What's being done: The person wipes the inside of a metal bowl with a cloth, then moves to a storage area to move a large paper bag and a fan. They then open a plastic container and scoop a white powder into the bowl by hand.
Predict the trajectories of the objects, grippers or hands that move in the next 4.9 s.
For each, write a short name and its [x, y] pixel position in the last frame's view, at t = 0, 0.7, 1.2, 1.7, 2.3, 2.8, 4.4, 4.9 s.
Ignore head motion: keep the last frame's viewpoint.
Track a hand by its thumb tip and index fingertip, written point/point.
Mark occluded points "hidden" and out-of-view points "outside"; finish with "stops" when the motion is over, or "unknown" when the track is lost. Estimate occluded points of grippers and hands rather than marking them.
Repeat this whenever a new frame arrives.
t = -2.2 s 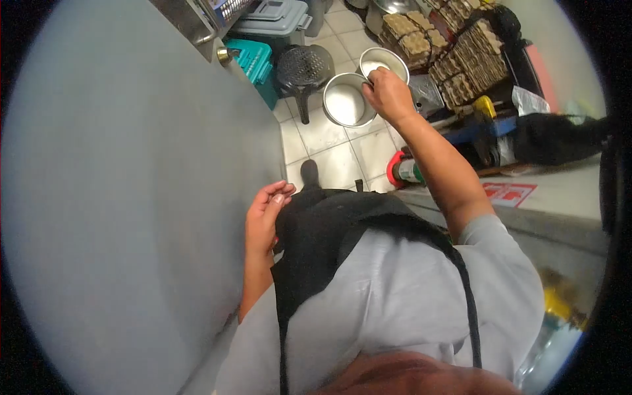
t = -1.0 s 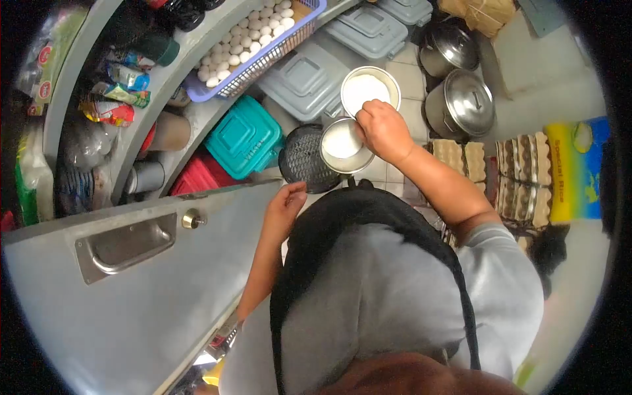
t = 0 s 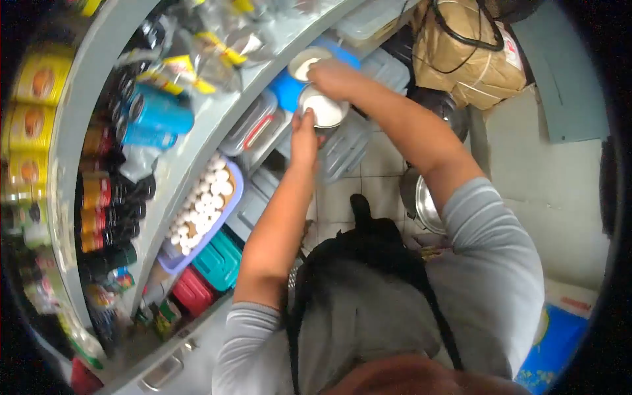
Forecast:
round metal bowl: [323, 107] [299, 77] stops
black electric fan: [479, 18] [479, 18] [479, 18] outside outside [526, 13] [471, 233] [450, 232]
small yellow box: hidden hidden hidden hidden hidden hidden [525, 286] [499, 289]
left hand: [310, 109]/[301, 109] [343, 150]/[348, 153] [441, 15]/[438, 11] outside outside [491, 24]/outside [455, 217]/[463, 206] [452, 217]/[460, 211]
right hand: [316, 81]/[316, 77] [468, 127]/[468, 123] [515, 141]/[513, 137] [549, 102]/[553, 99] unknown

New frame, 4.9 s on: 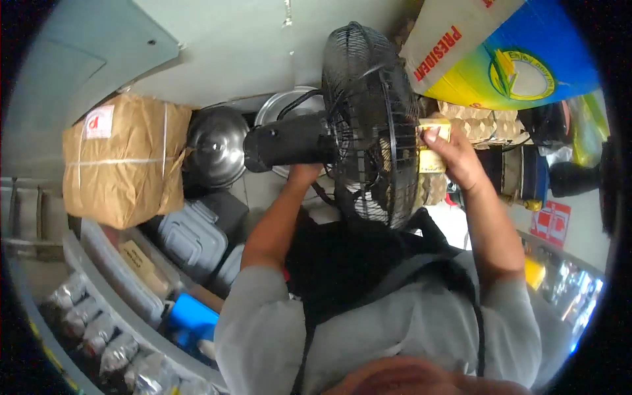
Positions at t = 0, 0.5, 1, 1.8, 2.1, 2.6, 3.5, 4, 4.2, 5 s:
black electric fan: [346, 133] [347, 119] [347, 129] [337, 112] stops
large brown paper bag tied with string: [126, 160] [126, 160] [126, 160] [126, 160] [126, 160] [126, 160] [113, 174] [119, 164] [113, 165] [129, 157]
small yellow box: [433, 145] [423, 151] [407, 226] hidden hidden hidden hidden hidden hidden hidden
left hand: [325, 161]/[317, 146] [324, 114]/[316, 98] [321, 131]/[313, 115] [249, 228]/[243, 217] [244, 240]/[235, 231] [256, 257]/[245, 249] outside/[92, 356] [183, 252]/[191, 241] [212, 236]/[215, 228] [150, 223]/[147, 205]
right hand: [427, 128]/[418, 122] [409, 150]/[417, 146] [402, 223]/[402, 216] [437, 285]/[432, 273] [509, 225]/[508, 216] [387, 217]/[385, 214] [78, 171]/[78, 159] [80, 181]/[82, 167] [77, 188]/[83, 176] [82, 182]/[86, 172]

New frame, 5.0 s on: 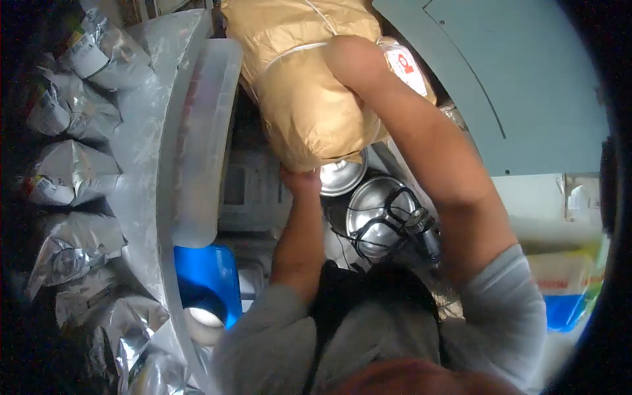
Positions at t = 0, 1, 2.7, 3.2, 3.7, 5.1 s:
large brown paper bag tied with string: [316, 84] [321, 191] [478, 386] [413, 394] [364, 383] [415, 342]
left hand: [275, 154]/[286, 137] [297, 231]/[303, 222] unknown
right hand: [329, 49]/[335, 52] [373, 255]/[392, 261] outside outside outside [426, 374]/[423, 379]

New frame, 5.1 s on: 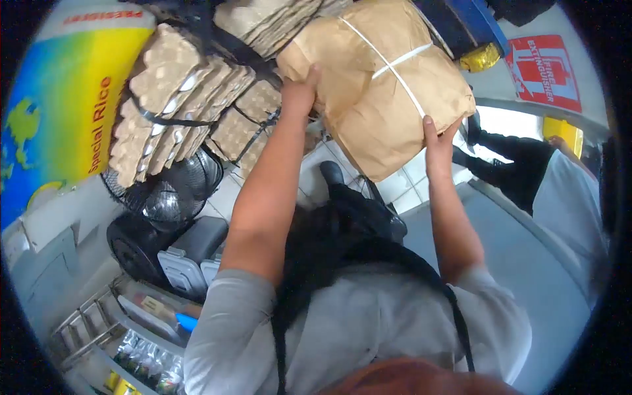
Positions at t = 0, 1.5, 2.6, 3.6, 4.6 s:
round metal bowl: hidden [178, 378] [186, 336] [128, 298] [133, 312]
round black bin lid: [134, 249] [134, 249] [127, 256] [185, 282] [185, 282]
left hand: [315, 65]/[293, 74] [164, 371]/[166, 369] [191, 341]/[192, 339] [137, 304]/[137, 299] [144, 308]/[149, 305]
right hand: [427, 116]/[458, 109] [173, 295]/[173, 293] [126, 247]/[128, 242] [158, 243]/[158, 240] [130, 294]/[130, 288]

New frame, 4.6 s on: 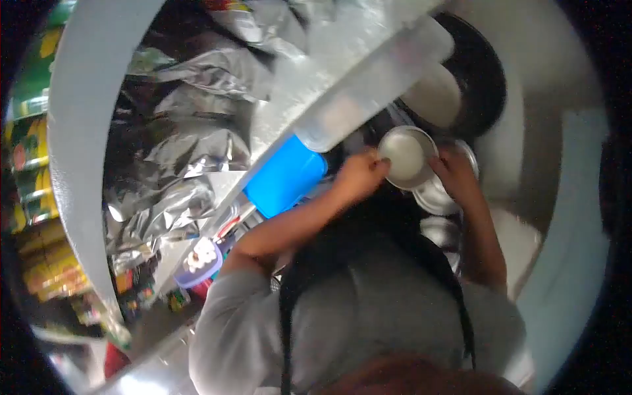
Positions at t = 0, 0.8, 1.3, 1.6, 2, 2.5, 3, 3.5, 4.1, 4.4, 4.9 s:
round metal bowl: [407, 157] [475, 75] [445, 86] [439, 93] [426, 95] [434, 79] [446, 82] [475, 90] [495, 66] [505, 78] [484, 66]
left hand: [386, 161]/[381, 161] [440, 63]/[420, 49] [416, 49]/[406, 8] [417, 46]/[406, 6] [423, 37]/outside [432, 23]/outside [436, 22]/outside [490, 63]/[489, 60] [477, 101]/[472, 98] [449, 112]/[451, 105] [473, 33]/[470, 44]
right hand: [431, 159]/[436, 160] [481, 88]/[476, 85] [445, 87]/[450, 91] [424, 99]/[428, 102] [415, 98]/[419, 100] [443, 78]/[439, 79] unknown

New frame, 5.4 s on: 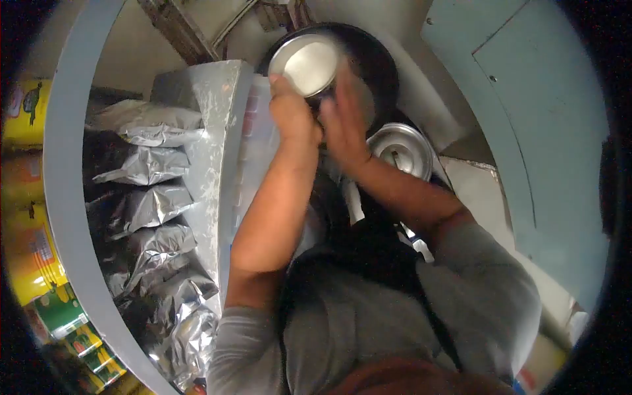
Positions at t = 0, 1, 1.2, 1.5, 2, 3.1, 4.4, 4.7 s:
round metal bowl: [307, 65] [294, 62] [311, 73] [314, 80] [329, 67] [343, 67] [293, 95] [278, 72]
left hand: [274, 73]/[291, 75] [257, 63]/[280, 66] [266, 61]/[288, 69] [240, 62]/[285, 50] [341, 141]/[333, 119] [349, 231]/[359, 220] [242, 99]/[269, 92] [231, 82]/[259, 73]
right hand: [327, 98]/[334, 70] [318, 158]/[309, 138] [358, 71]/[348, 60] [335, 49]/[321, 56] [362, 56]/[346, 56] [371, 39]/[358, 45] [328, 92]/[319, 60] [325, 178]/[310, 160]

